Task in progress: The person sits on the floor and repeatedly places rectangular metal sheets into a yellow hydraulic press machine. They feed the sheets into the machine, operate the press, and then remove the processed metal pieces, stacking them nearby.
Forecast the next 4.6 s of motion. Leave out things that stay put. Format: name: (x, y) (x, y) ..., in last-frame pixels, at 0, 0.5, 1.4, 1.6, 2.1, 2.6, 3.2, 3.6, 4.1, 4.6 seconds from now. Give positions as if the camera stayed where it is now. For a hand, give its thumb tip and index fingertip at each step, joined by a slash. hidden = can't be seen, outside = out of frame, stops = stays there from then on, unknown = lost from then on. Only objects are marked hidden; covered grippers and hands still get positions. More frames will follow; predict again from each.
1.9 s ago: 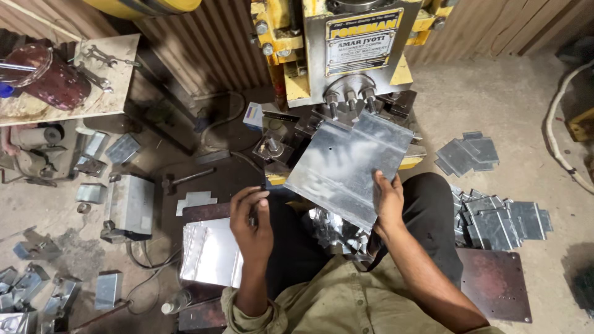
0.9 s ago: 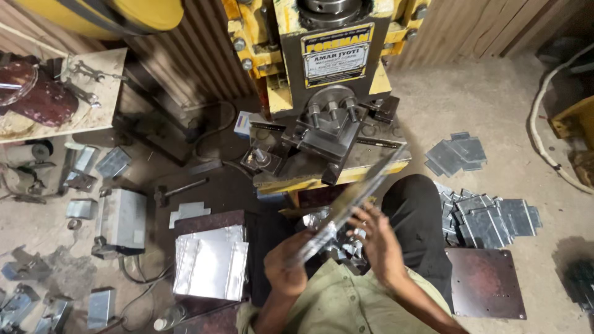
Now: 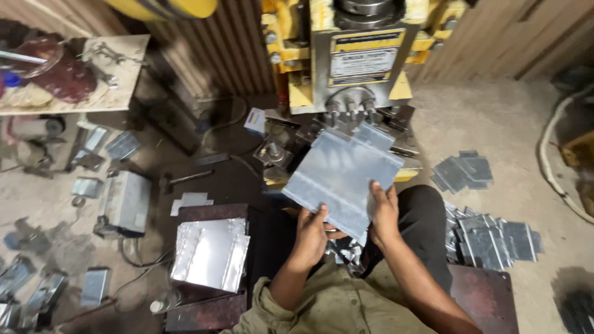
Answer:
galvanized metal sheet with small hole: (343, 180) (346, 177) (354, 213) (357, 195) (352, 172) (353, 170) (350, 195) (347, 174) (350, 176) (347, 173)
left hand: (324, 207)/(326, 197) (326, 203)/(326, 193) (308, 264)/(343, 257) (336, 266)/(351, 249) (339, 214)/(352, 198) (339, 206)/(353, 193) (320, 232)/(321, 223) (322, 202)/(324, 191) (325, 203)/(329, 196) (328, 208)/(324, 195)
right hand: (376, 185)/(375, 175) (377, 180)/(375, 171) (365, 234)/(379, 220) (370, 209)/(380, 197) (369, 178)/(378, 167) (373, 173)/(377, 164) (378, 219)/(379, 205) (377, 177)/(376, 169) (380, 180)/(379, 173) (381, 183)/(378, 173)

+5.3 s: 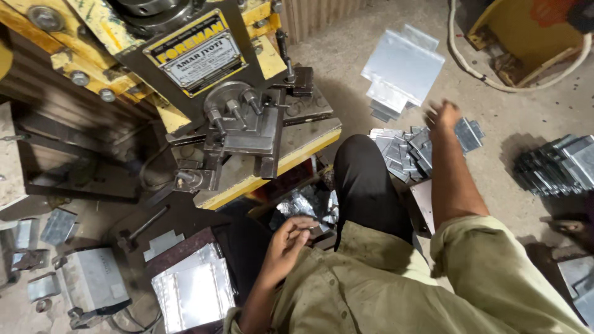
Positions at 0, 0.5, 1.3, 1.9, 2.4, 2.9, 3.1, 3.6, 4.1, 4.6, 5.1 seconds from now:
galvanized metal sheet: (196, 291) (196, 291) (163, 279) (282, 209) (265, 178) (267, 175) (268, 174) (264, 182) (276, 206) (263, 183) (267, 180)
left hand: (308, 233)/(312, 223) (201, 292)/(177, 317) (165, 310)/(162, 305) (238, 227)/(217, 207) (279, 248)/(275, 221) (265, 221)/(275, 198) (265, 220)/(274, 196) (259, 222)/(270, 199) (270, 258)/(265, 244) (257, 217)/(253, 203) (257, 212)/(260, 202)
right hand: (446, 94)/(448, 95) (345, 143)/(346, 139) (299, 212)/(294, 211) (313, 216)/(312, 198) (298, 170)/(297, 159) (298, 168)/(296, 159) (298, 167)/(295, 158) (300, 165)/(289, 160) (314, 226)/(315, 211) (292, 177)/(293, 162) (295, 174)/(295, 162)

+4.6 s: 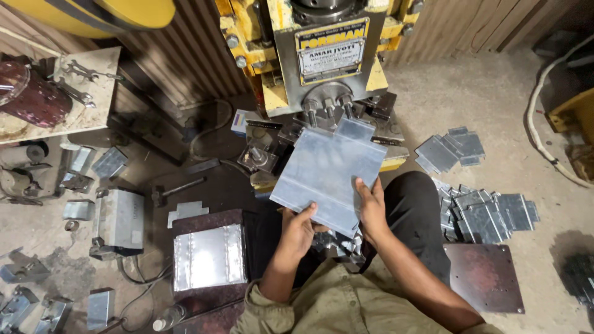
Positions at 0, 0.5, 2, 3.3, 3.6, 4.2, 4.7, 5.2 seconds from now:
galvanized metal sheet: (329, 176) (336, 175) (343, 162) (338, 196) (334, 173) (338, 166) stops
left hand: (314, 204)/(312, 191) (316, 201)/(318, 192) (322, 206)/(340, 186) (316, 235)/(315, 224) (318, 205)/(320, 196) (319, 195)/(322, 186) stops
right hand: (358, 180)/(361, 167) (362, 179)/(363, 167) (362, 162)/(368, 152) (363, 214)/(363, 203) (364, 172)/(361, 165) (367, 166)/(364, 160) stops

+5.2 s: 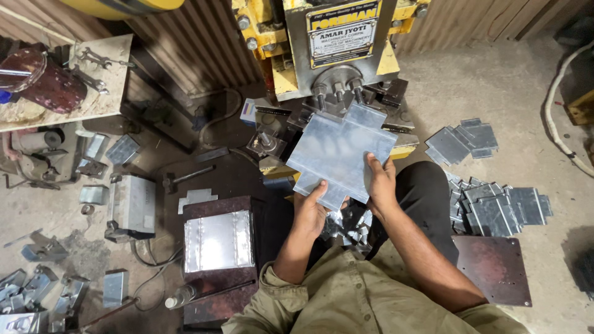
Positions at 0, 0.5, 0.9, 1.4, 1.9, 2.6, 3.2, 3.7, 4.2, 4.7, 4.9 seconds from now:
galvanized metal sheet: (341, 156) (340, 157) (378, 175) (468, 144) stops
galvanized metal sheet: (219, 241) (219, 241) (219, 241) (219, 241) (219, 241) (211, 236) (216, 236) (208, 194) (348, 190) (344, 158) (343, 161)
left hand: (324, 182)/(326, 173) (323, 181)/(324, 173) (317, 220)/(332, 204) (242, 223)/(238, 222) (229, 243)/(229, 251) (258, 229)/(246, 207) (216, 247)/(223, 250) (200, 236)/(202, 234) (306, 179)/(308, 178) (279, 182)/(281, 172) (268, 184)/(270, 176)
right hand: (370, 155)/(369, 148) (369, 153)/(367, 147) (415, 175)/(420, 171) (530, 135)/(517, 135) (436, 175)/(436, 171) (314, 228)/(310, 224) (311, 226)/(308, 224) (336, 222)/(332, 218) (372, 219)/(374, 207) (367, 178)/(369, 165) (369, 179)/(371, 166)

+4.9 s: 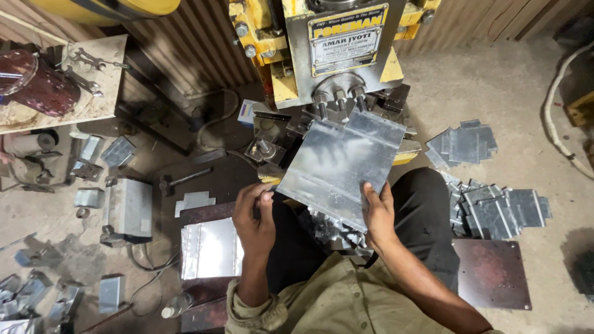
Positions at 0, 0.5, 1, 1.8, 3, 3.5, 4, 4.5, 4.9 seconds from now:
galvanized metal sheet: (342, 169) (341, 177) (361, 195) (366, 163) (340, 172) (345, 167) (343, 179) (361, 175) (359, 162)
left hand: (267, 193)/(268, 185) (255, 189)/(260, 179) (325, 212)/(327, 202) (317, 173)/(324, 173) (313, 213)/(304, 199) (314, 199)/(298, 180) (264, 196)/(281, 189) (312, 198)/(314, 185) (312, 178)/(320, 176)
right hand: (368, 186)/(370, 173) (366, 192)/(368, 177) (443, 187)/(402, 183) (406, 173)/(405, 164) (369, 186)/(365, 175) (373, 173)/(370, 166) (372, 178)/(368, 168) (427, 181)/(395, 176) (405, 167)/(390, 164)

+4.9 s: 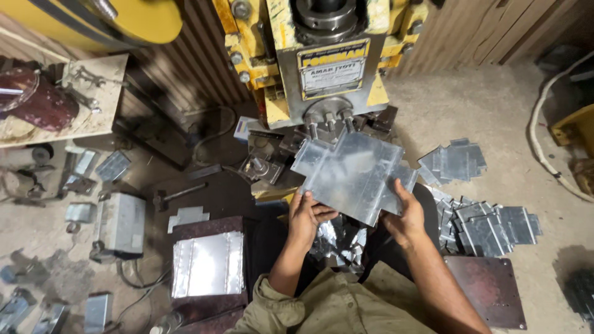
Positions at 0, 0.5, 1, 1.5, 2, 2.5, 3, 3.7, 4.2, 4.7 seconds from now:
galvanized metal sheet: (354, 175) (357, 174) (360, 185) (487, 157) (471, 162) (457, 166) (443, 171) stops
galvanized metal sheet: (208, 264) (208, 264) (208, 264) (208, 264) (208, 264) (203, 260) (216, 216) (352, 197) (355, 178) (354, 177)
left hand: (308, 190)/(316, 188) (309, 189)/(315, 186) (315, 205)/(320, 196) (323, 216)/(329, 209) (220, 247)/(208, 247) (210, 266)/(216, 267) (240, 255)/(233, 249) (296, 211)/(301, 205) (298, 185)/(302, 189) (297, 186)/(302, 188)
right hand: (398, 180)/(385, 178) (399, 180)/(386, 176) (402, 212)/(398, 209) (502, 197)/(499, 192) (455, 195)/(447, 191) (373, 208)/(374, 202) (312, 259)/(304, 239) (397, 220)/(391, 213) (389, 201)/(386, 194) (389, 201)/(387, 195)

